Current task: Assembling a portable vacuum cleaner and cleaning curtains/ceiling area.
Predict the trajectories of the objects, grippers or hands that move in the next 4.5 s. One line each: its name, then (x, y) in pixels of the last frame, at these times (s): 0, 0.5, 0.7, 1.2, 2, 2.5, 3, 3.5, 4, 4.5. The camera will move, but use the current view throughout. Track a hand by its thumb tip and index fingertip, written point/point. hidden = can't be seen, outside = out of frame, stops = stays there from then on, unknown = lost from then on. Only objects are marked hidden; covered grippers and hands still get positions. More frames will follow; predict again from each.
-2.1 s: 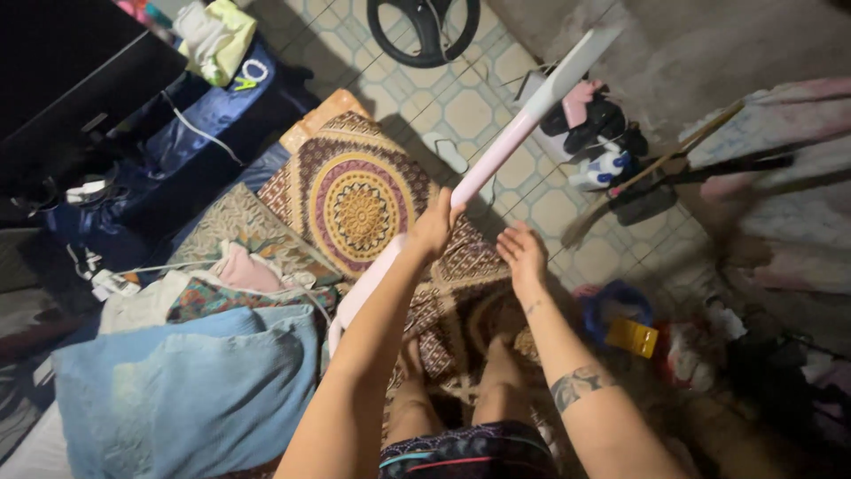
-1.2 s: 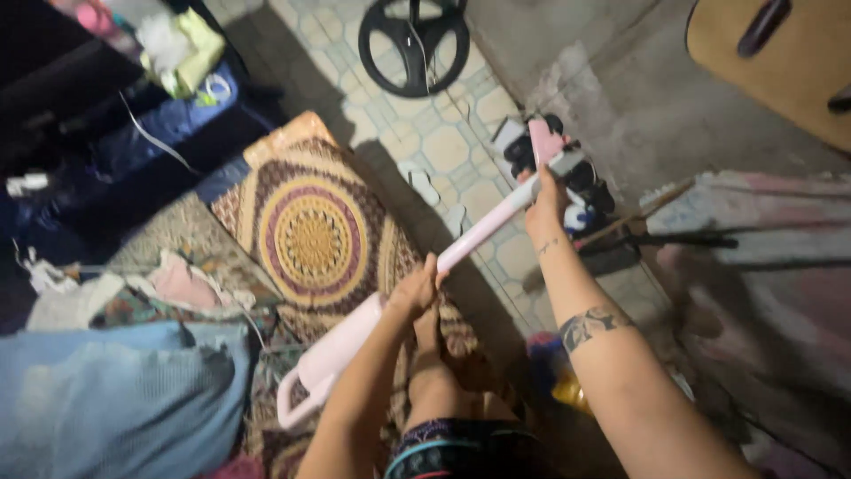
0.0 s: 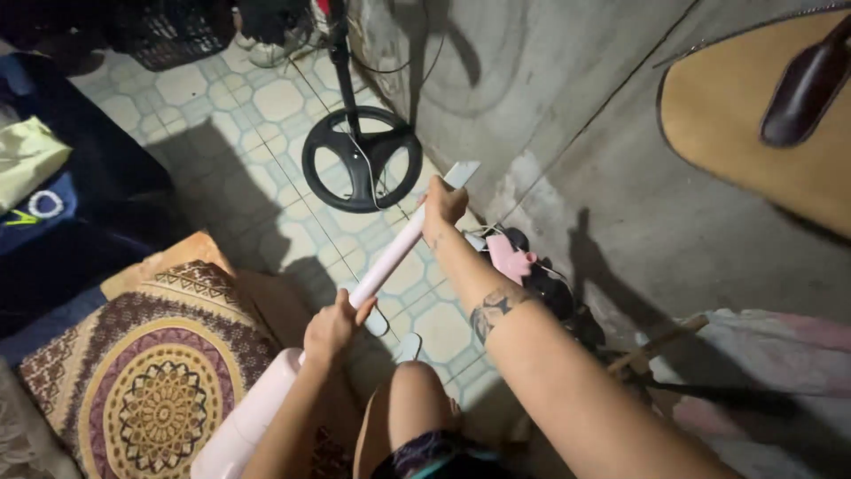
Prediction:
pink stick vacuum cleaner: (275, 383) (295, 387) (301, 383) (285, 391) (276, 402) (270, 416) (253, 426) (249, 421) (224, 413) (97, 460)
grey crevice nozzle: (456, 178) (459, 232) (460, 244) (446, 274) (437, 275) (437, 280) (434, 288) (438, 304) (419, 293) (298, 238)
left hand: (371, 301)/(344, 305) (393, 324)/(366, 329) (397, 329)/(375, 335) (381, 344)/(368, 350) (393, 329)/(386, 325) (383, 334)/(381, 333) (382, 354)/(381, 347) (373, 352)/(372, 342) (348, 338)/(342, 328) (234, 315)/(213, 310)
right hand: (436, 176)/(441, 184) (451, 226)/(453, 234) (453, 239)/(458, 245) (441, 263)/(448, 271) (430, 268)/(431, 276) (438, 260)/(432, 274) (455, 263)/(441, 281) (446, 293)/(443, 289) (425, 282)/(413, 281) (292, 230)/(287, 232)

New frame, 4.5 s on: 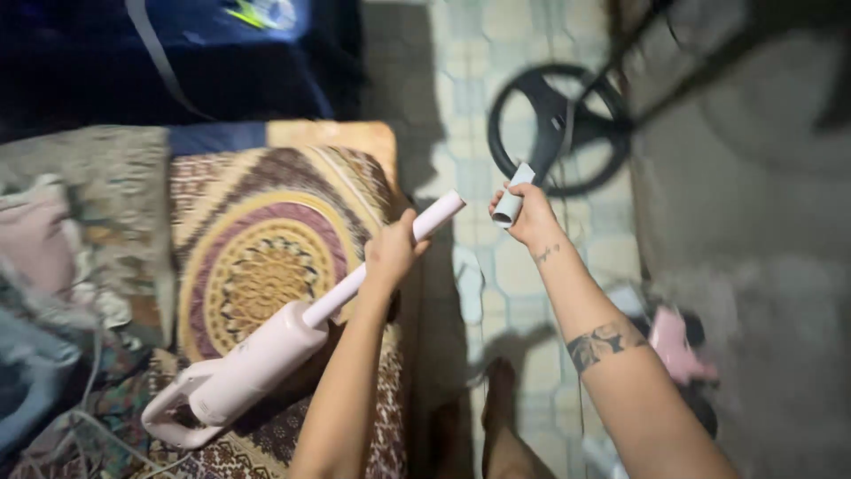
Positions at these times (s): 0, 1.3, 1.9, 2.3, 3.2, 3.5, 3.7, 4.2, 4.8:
pink stick vacuum cleaner: (282, 338) (265, 332) (272, 336) (247, 338) stops
grey crevice nozzle: (513, 194) (280, 9) hidden hidden hidden hidden hidden hidden hidden
pink vacuum floor head: (675, 349) (675, 349) (675, 349) (675, 349) (668, 365) (656, 347) (638, 328) (550, 268) (500, 231)
left hand: (428, 243)/(412, 225) (401, 226)/(376, 217) (426, 220)/(398, 199) (515, 220)/(488, 179) (565, 385)/(567, 364) (608, 376)/(612, 344) (636, 363)/(655, 313) (575, 290)/(553, 248) (473, 227)/(449, 219)
right hand: (514, 182)/(506, 181) (306, 22)/(292, 5) (518, 154)/(517, 135) (658, 332)/(664, 321) (693, 381)/(717, 376) (691, 373)/(704, 363) (683, 361)/(692, 338) (586, 288)/(586, 254) (499, 234)/(503, 215)

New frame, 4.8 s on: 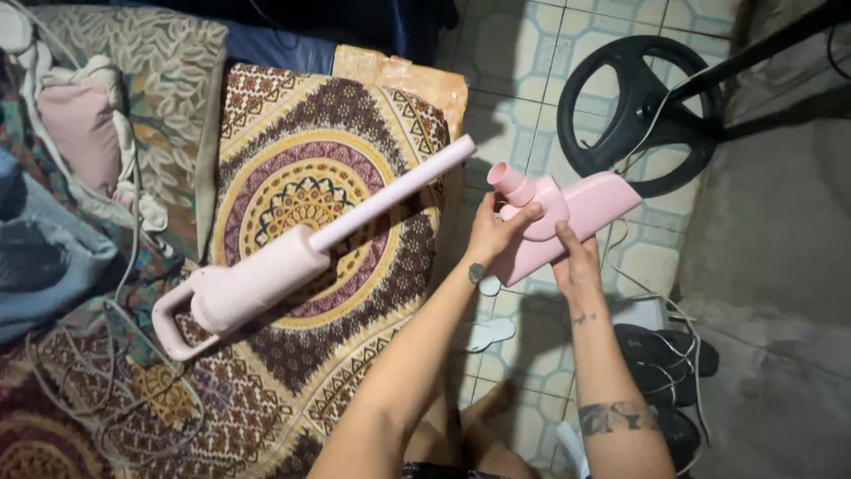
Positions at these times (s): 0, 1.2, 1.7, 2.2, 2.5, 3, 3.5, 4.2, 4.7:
pink stick vacuum cleaner: (289, 261) (296, 269) (297, 286) (282, 280) (284, 284) (285, 275) (283, 276) (289, 284) (287, 297)
pink vacuum floor head: (558, 217) (566, 138) (556, 165) (553, 153) (550, 171) (552, 179) (549, 185) (556, 197) (548, 187)
left hand: (536, 209)/(510, 193) (483, 205)/(471, 190) (467, 210)/(465, 206) (464, 222)/(462, 215) (467, 232)/(464, 226) (467, 222)/(459, 205) (453, 222)/(453, 211) (460, 214)/(460, 216) (450, 245)/(443, 239)
right hand: (560, 223)/(567, 203) (559, 165)/(560, 135) (540, 166)/(549, 162) (546, 183)/(553, 161) (545, 207)/(547, 168) (503, 199)/(496, 197) (492, 174)/(497, 178) (497, 181)/(500, 191) (501, 183)/(500, 195)

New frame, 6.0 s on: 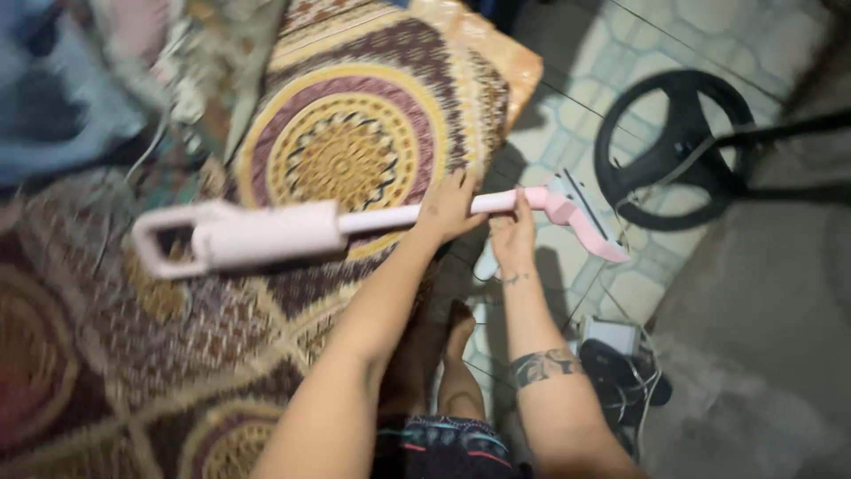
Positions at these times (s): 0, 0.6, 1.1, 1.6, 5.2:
pink stick vacuum cleaner: (308, 229) (322, 223) (327, 234) (336, 242) hidden
pink vacuum floor head: (580, 220) (569, 222) (607, 217) hidden hidden
left hand: (482, 214)/(472, 183) (280, 250)/(255, 238) (243, 285)/(211, 260) (343, 324)/(325, 307) unknown
right hand: (522, 193)/(513, 190) (400, 212)/(399, 222) (388, 209)/(388, 206) (336, 170)/(367, 150) unknown

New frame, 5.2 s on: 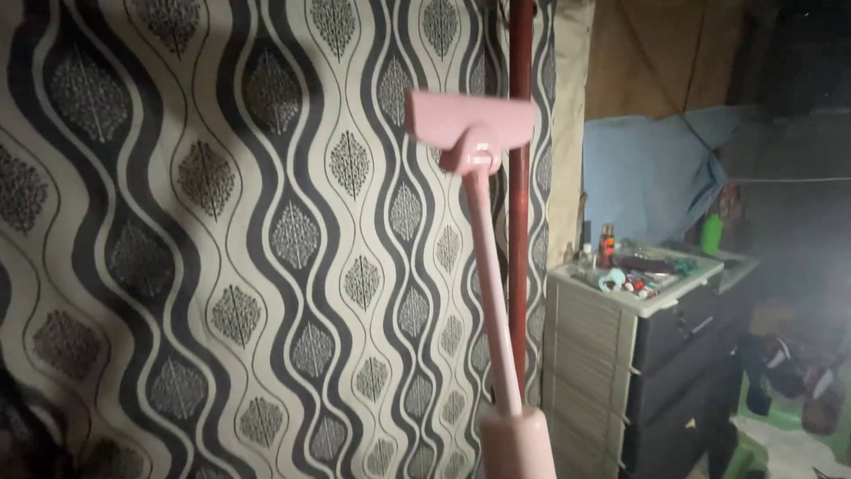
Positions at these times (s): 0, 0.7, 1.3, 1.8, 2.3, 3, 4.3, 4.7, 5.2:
pink stick vacuum cleaner: (517, 444) (440, 413) (452, 411) (473, 445) outside outside outside outside outside
pink vacuum floor head: (469, 126) (367, 93) (366, 56) (365, 121) hidden hidden (350, 273) (337, 262) (329, 251)
left hand: (437, 465)/(431, 415) (406, 183)/(412, 203) (395, 151)/(421, 163) (398, 140)/(407, 149) (426, 199)/(439, 201) (395, 250)/(407, 245) (375, 282)/(387, 277) (351, 294)/(350, 274) (342, 277)/(340, 251)
right hand: (491, 441)/(488, 439) (428, 396)/(430, 401) (439, 385)/(438, 395) outside outside outside outside outside outside

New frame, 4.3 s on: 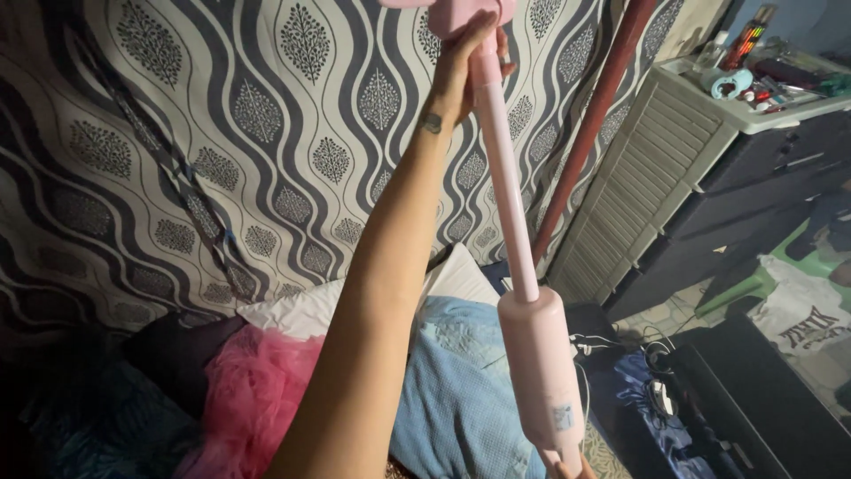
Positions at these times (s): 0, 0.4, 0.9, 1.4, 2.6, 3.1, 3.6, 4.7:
pink stick vacuum cleaner: (535, 327) (532, 343) (525, 333) (535, 316) (527, 279) (543, 258) (547, 190) (537, 236)
pink vacuum floor head: (459, 11) outside outside outside hidden hidden hidden hidden
left hand: (491, 26)/(501, 26) (453, 43)/(448, 20) (449, 13)/outside outside unknown
right hand: (547, 452)/(546, 445) (539, 320)/(532, 334) (534, 328)/(529, 340) (524, 341)/(521, 358) (578, 436)/(570, 426) (584, 418)/(578, 418) (606, 383)/(587, 388) (624, 414)/(617, 406)

